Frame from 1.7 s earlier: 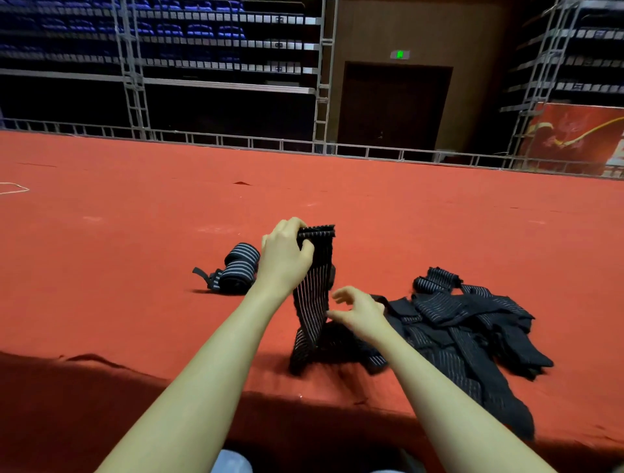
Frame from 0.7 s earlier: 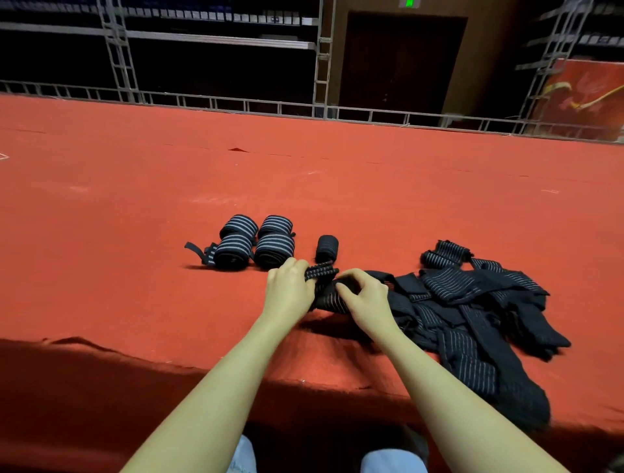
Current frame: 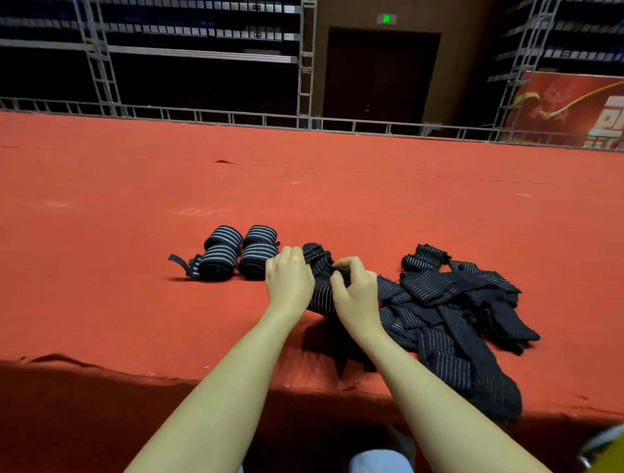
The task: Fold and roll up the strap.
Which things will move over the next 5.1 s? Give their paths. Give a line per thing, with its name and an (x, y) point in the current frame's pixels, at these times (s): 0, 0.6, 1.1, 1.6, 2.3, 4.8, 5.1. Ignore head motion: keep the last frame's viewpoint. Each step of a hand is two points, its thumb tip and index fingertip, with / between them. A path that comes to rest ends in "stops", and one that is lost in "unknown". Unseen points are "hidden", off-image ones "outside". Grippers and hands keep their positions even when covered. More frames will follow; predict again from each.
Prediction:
black strap with thin white stripes: (320, 283) (310, 280) (311, 288) (310, 282) (302, 291) hidden (316, 271)
black strap with thin white stripes: (351, 341) (353, 282) (356, 299) (352, 306) (355, 277) hidden (358, 293)
left hand: (303, 259)/(299, 256) (301, 244)/(297, 226) (314, 235)/(318, 227) (311, 219)/(313, 223) (301, 207)/(296, 213) unknown
right hand: (336, 272)/(331, 268) (369, 240)/(366, 230) (356, 242)/(349, 239) (333, 233)/(338, 242) (356, 220)/(360, 217) unknown

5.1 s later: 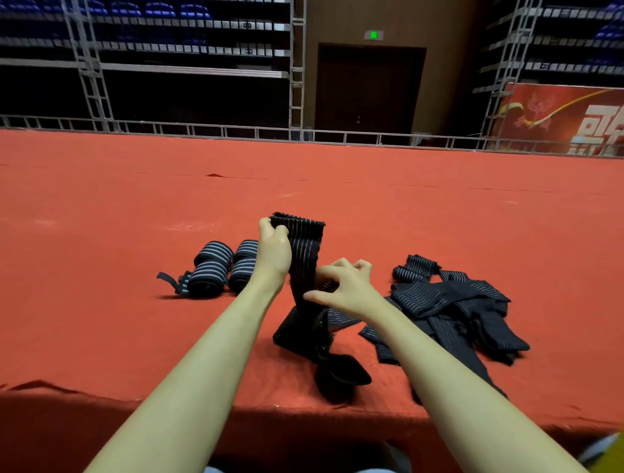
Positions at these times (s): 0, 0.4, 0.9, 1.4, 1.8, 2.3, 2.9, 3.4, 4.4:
black strap with thin white stripes: (304, 288) (296, 311) (297, 331) (300, 292) (323, 260) (302, 259) (308, 321) (292, 331) (318, 282)
black strap with thin white stripes: (339, 314) (325, 321) (330, 306) (360, 328) stops
left hand: (283, 224)/(285, 219) (277, 251)/(273, 243) (284, 286)/(276, 246) (295, 229)/(284, 208) (308, 175)/(308, 173) (297, 163)/(293, 167) (315, 245)/(304, 234) (289, 259)/(279, 258) (316, 179)/(307, 176)
right hand: (305, 290)/(316, 285) (318, 310)/(307, 310) (342, 280)/(330, 283) (324, 241)/(317, 259) (345, 182)/(341, 181) (333, 240)/(333, 239) (332, 263)/(332, 261) (341, 261)/(345, 260) (337, 192)/(340, 188)

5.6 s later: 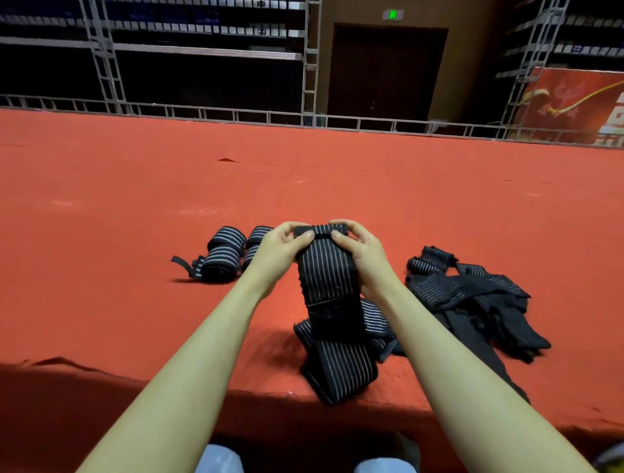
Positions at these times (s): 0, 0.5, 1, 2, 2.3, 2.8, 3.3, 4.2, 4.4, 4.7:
black strap with thin white stripes: (333, 307) (329, 332) (327, 336) (328, 335) (325, 330) (321, 323) (317, 316) (311, 309) (310, 305) (310, 303)
left hand: (311, 234)/(314, 229) (301, 276)/(308, 266) (299, 296)/(307, 281) (300, 299)/(310, 280) (307, 296)/(311, 279) (302, 299)/(308, 281) (302, 287)/(304, 272) (301, 293)/(298, 272) (301, 294)/(299, 270) (304, 284)/(300, 273)
right hand: (330, 237)/(327, 226) (323, 273)/(318, 269) (324, 279)/(319, 279) (326, 288)/(323, 276) (326, 285)/(323, 276) (326, 280)/(321, 275) (324, 285)/(326, 268) (322, 289)/(323, 275) (323, 288)/(325, 278) (321, 291)/(324, 269)

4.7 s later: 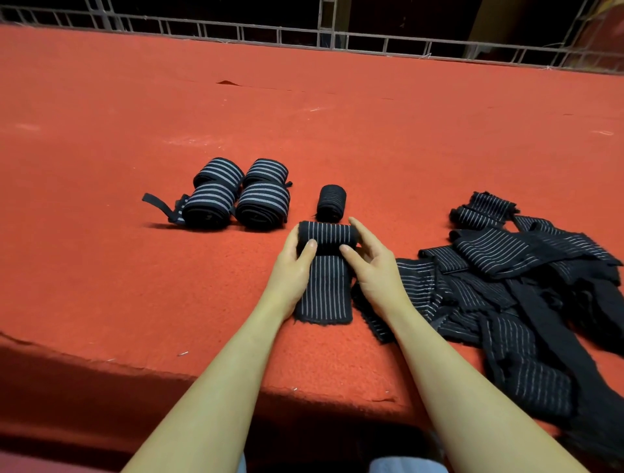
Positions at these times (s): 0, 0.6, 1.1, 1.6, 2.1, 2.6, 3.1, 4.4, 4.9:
black strap with thin white stripes: (326, 263) (323, 252) (331, 247) (328, 235) (308, 223) (297, 225) (301, 228) stops
black strap with thin white stripes: (415, 285) (415, 285) (415, 285) (415, 285) (415, 285) (415, 285) (415, 285) (351, 293) (367, 298)
left hand: (317, 238)/(312, 221) (313, 257)/(310, 232) (323, 248)/(313, 228) (317, 247)/(296, 229) (304, 230)/(295, 222) (285, 235)/(285, 219) (308, 254)/(312, 243) (322, 273)/(321, 256) (368, 304)/(352, 258)
right hand: (341, 248)/(345, 217) (344, 233)/(336, 221) (341, 250)/(348, 225) (335, 249)/(344, 234) (312, 238)/(321, 225) (312, 247)/(302, 224) (349, 250)/(337, 243) (366, 277)/(360, 256) (369, 294)/(362, 270)

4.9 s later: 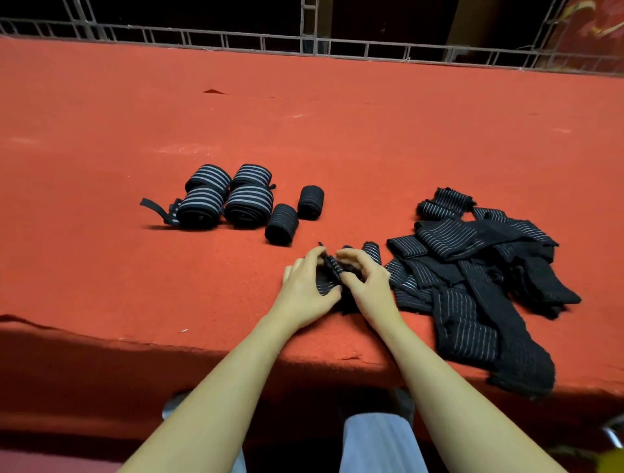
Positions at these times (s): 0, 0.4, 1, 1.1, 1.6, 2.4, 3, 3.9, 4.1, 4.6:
black strap with thin white stripes: (338, 279) (335, 277) (329, 273) (334, 276) (333, 275) (321, 267) (317, 223) (309, 236) (314, 239) (319, 251)
left hand: (339, 284)/(326, 247) (338, 282)/(326, 261) (307, 264)/(312, 257) (318, 270)/(325, 262) (314, 265)/(327, 262) (269, 238)/(277, 227) (302, 182)/(300, 123) (261, 170)/(269, 160) (281, 190)/(283, 178) (303, 195)/(299, 199)
right hand: (339, 275)/(332, 255) (335, 272)/(340, 265) (338, 268)/(330, 263) (329, 264)/(333, 265) (335, 266)/(330, 266) (352, 258)/(354, 250) (329, 209)/(322, 211) (342, 233)/(339, 229) (354, 231)/(334, 217) (358, 228)/(335, 218)

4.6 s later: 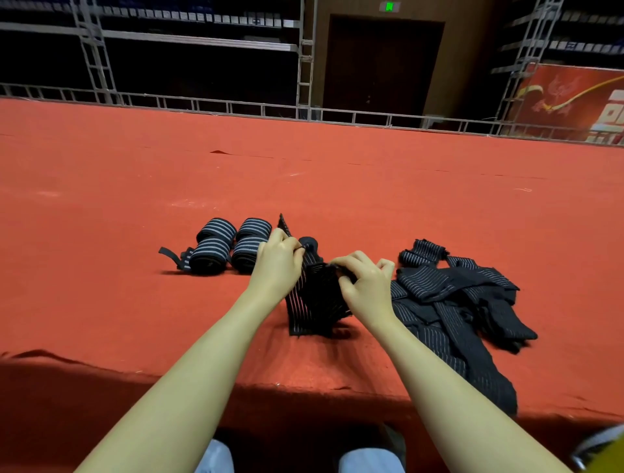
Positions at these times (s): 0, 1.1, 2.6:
black strap with thin white stripes: (314, 293) (337, 286) (332, 294)
left hand: (301, 247)/(298, 250) (332, 257)/(339, 253) (315, 243)/(305, 247)
right hand: (345, 274)/(327, 265) (349, 263)/(341, 260) (368, 258)/(364, 255)

